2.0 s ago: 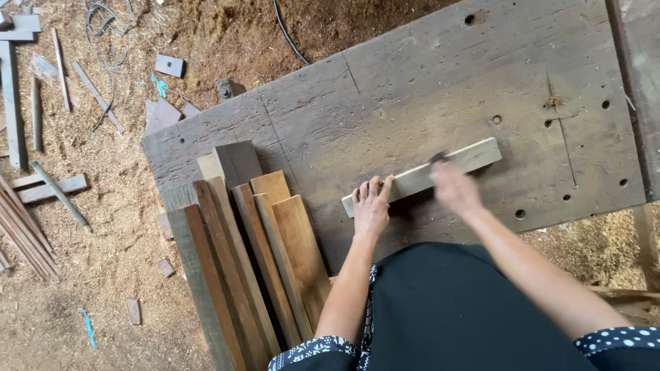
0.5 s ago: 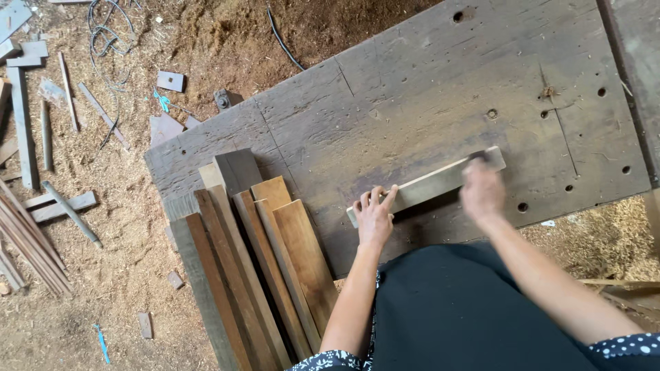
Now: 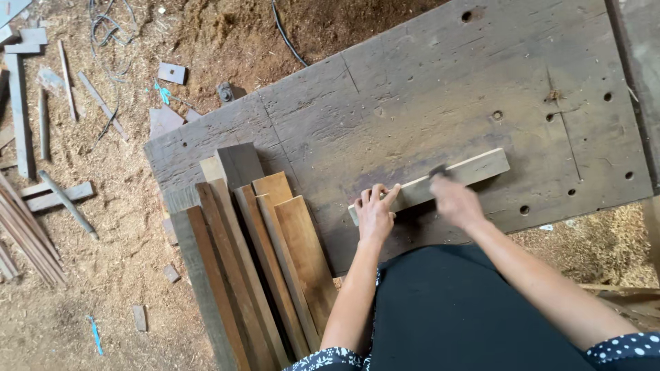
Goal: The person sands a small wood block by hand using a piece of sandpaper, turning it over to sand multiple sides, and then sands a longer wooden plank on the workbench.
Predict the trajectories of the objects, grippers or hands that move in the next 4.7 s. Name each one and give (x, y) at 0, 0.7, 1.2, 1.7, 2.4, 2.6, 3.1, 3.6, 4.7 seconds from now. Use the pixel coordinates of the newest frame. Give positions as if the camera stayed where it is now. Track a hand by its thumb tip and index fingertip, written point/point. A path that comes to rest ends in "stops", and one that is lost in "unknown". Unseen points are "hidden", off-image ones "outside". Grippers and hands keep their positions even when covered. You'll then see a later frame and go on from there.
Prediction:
dark piece of sandpaper: (438, 173) (494, 161) (407, 180) (412, 187) (468, 154) (416, 177) (459, 153) (487, 148) (472, 146)
left hand: (389, 217)/(397, 186) (386, 217)/(394, 188) (378, 219)/(378, 191) (375, 217)/(374, 195) (379, 200)/(375, 189) (380, 200)/(377, 188) (377, 200)/(374, 188) (378, 200)/(376, 189) (383, 209)/(372, 189)
right hand: (438, 190)/(435, 187) (471, 179)/(471, 175) (408, 193)/(404, 189) (422, 196)/(415, 187) (468, 158)/(469, 138) (420, 184)/(413, 171) (466, 158)/(451, 158) (486, 155)/(480, 143) (479, 156)/(470, 148)

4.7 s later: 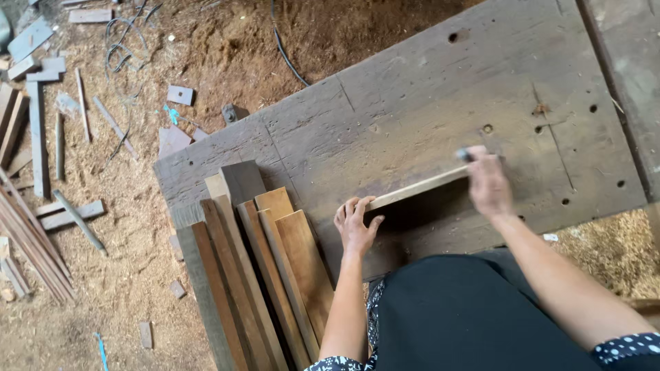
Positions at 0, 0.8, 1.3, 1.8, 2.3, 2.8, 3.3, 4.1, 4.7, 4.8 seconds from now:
pale wooden plank: (423, 187) (438, 203) (432, 193) (434, 193) (432, 198) (433, 199) (440, 196) (426, 195) (431, 191) (431, 187)
dark piece of sandpaper: (467, 156) (426, 196) (463, 169) (506, 157) (465, 175) (473, 174) (518, 158) (482, 171) (486, 167) (440, 178)
left hand: (382, 217)/(372, 198) (385, 222)/(386, 208) (390, 212)/(385, 196) (392, 229)/(389, 199) (395, 229)/(392, 199) (394, 228)/(391, 198) (395, 228)/(392, 199) (387, 227)/(384, 195) (389, 223)/(388, 196) (391, 218)/(390, 197)
right hand: (475, 164)/(465, 157) (431, 201)/(424, 202) (463, 197)/(459, 200) (496, 165)/(496, 165) (470, 182)/(472, 179) (473, 172)/(474, 186) (506, 160)/(508, 163) (474, 178)/(475, 190) (480, 181)/(481, 170) (440, 194)/(438, 181)

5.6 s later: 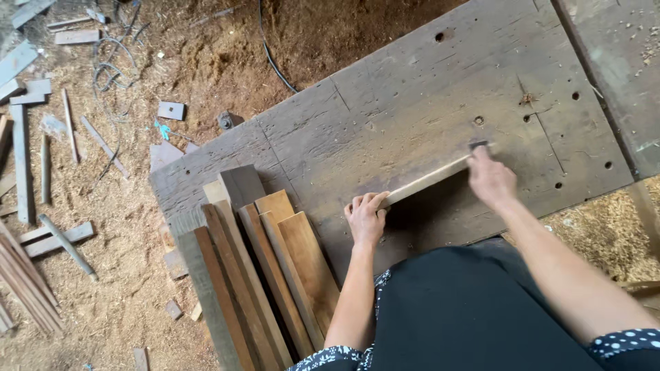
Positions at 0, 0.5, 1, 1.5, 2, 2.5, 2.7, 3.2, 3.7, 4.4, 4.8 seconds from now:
pale wooden plank: (425, 181) (439, 181) (438, 175) (435, 180) (439, 177) (440, 182) (440, 183) stops
dark piece of sandpaper: (478, 148) (509, 140) (505, 132) (497, 142) (504, 142) (411, 183) (489, 150) (441, 172) (433, 175) (415, 192) (440, 173)
left hand: (380, 211)/(385, 193) (395, 210)/(394, 191) (391, 207)/(388, 191) (394, 209)/(391, 194) (394, 212)/(393, 194) (382, 221)/(383, 201) (391, 219)/(386, 202) (401, 212)/(387, 202) (397, 210)/(389, 203) (388, 227)/(391, 203) (384, 225)/(389, 206)
right hand: (469, 163)/(471, 161) (497, 148)/(502, 147) (495, 147)/(498, 147) (477, 153)/(479, 163) (493, 149)/(500, 147) (408, 197)/(410, 193) (479, 146)/(478, 171) (438, 186)/(438, 179) (431, 181)/(438, 192) (420, 209)/(420, 201) (436, 187)/(436, 184)

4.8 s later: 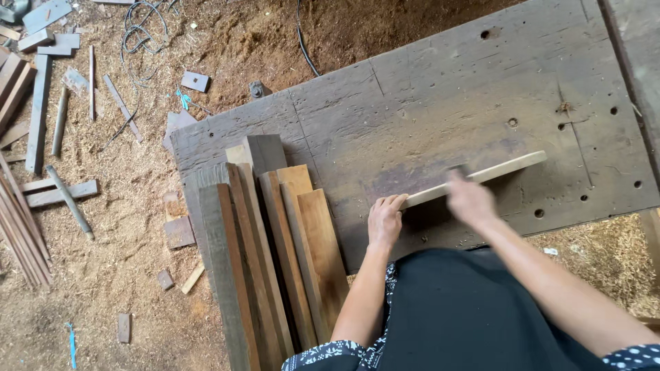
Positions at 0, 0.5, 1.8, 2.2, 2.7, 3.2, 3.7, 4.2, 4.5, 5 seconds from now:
pale wooden plank: (460, 183) (462, 188) (456, 179) (452, 185) (463, 182) (471, 192) (468, 187) (470, 177) (469, 184) (471, 184)
dark piece of sandpaper: (457, 173) (454, 183) (513, 151) (527, 155) (545, 138) (521, 151) (508, 184) (499, 183) (484, 209) (483, 201)
left hand: (397, 214)/(404, 196) (396, 214)/(406, 196) (390, 214)/(398, 194) (394, 211)/(399, 193) (453, 192)/(468, 174) (496, 211)/(505, 178) (507, 194)/(490, 167) (500, 199)/(487, 165) (502, 200)/(486, 170) (502, 203)/(488, 172)
right hand: (452, 186)/(451, 184) (451, 183)/(453, 189) (500, 162)/(504, 159) (510, 161)/(515, 160) (531, 147)/(536, 147) (528, 174)/(531, 161) (483, 218)/(476, 194) (483, 215)/(473, 198) (483, 219)/(474, 207) (477, 218)/(471, 205)

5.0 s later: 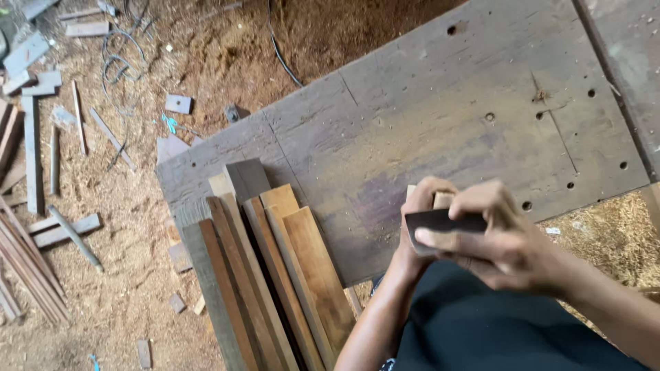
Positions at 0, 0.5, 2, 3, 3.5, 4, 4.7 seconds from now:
pale wooden plank: (435, 203) (440, 203) (442, 211) (426, 233) (424, 202) (450, 200) (463, 194)
dark piece of sandpaper: (443, 227) (443, 238) (474, 193) (448, 182) (442, 215) (487, 172) (501, 150)
left hand: (468, 220)/(451, 189) (470, 202)/(460, 186) (470, 215)/(463, 192) (462, 249)/(426, 198) (420, 229)/(420, 181) (508, 202)/(476, 165) (516, 202)/(495, 171)
right hand: (441, 243)/(431, 234) (446, 241)/(425, 232) (469, 212)/(460, 199) (464, 204)/(437, 185) (444, 231)/(424, 216) (493, 213)/(466, 195) (505, 196)/(480, 186)

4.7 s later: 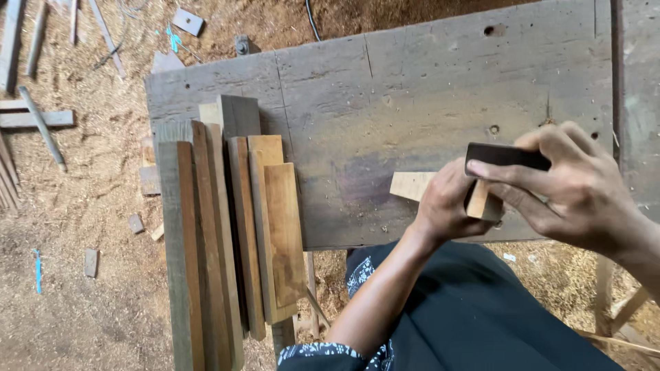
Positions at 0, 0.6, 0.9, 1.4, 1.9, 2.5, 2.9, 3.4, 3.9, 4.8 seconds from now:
pale wooden plank: (454, 194) (424, 192) (419, 199) (420, 200) (433, 203) (421, 203) (428, 198) (429, 191) (428, 196) (422, 189)
dark piece of sandpaper: (505, 159) (471, 194) (426, 223) (423, 223) (450, 244) (484, 144) (443, 223) (444, 211) (420, 243) (424, 217)
left hand: (501, 216)/(491, 179) (467, 201)/(452, 184) (442, 206)/(432, 184) (435, 193)/(434, 182) (461, 209)/(455, 194) (442, 202)/(436, 188) (454, 201)/(447, 187) (455, 206)/(448, 178) (444, 194)/(439, 182) (440, 199)/(432, 184)
right hand: (493, 205)/(473, 189) (459, 226)/(441, 209) (425, 240)/(406, 221) (427, 236)/(411, 224) (457, 260)/(437, 238) (464, 204)/(453, 186) (455, 234)/(437, 218) (448, 223)/(432, 210) (448, 235)/(418, 228) (447, 235)/(421, 223)

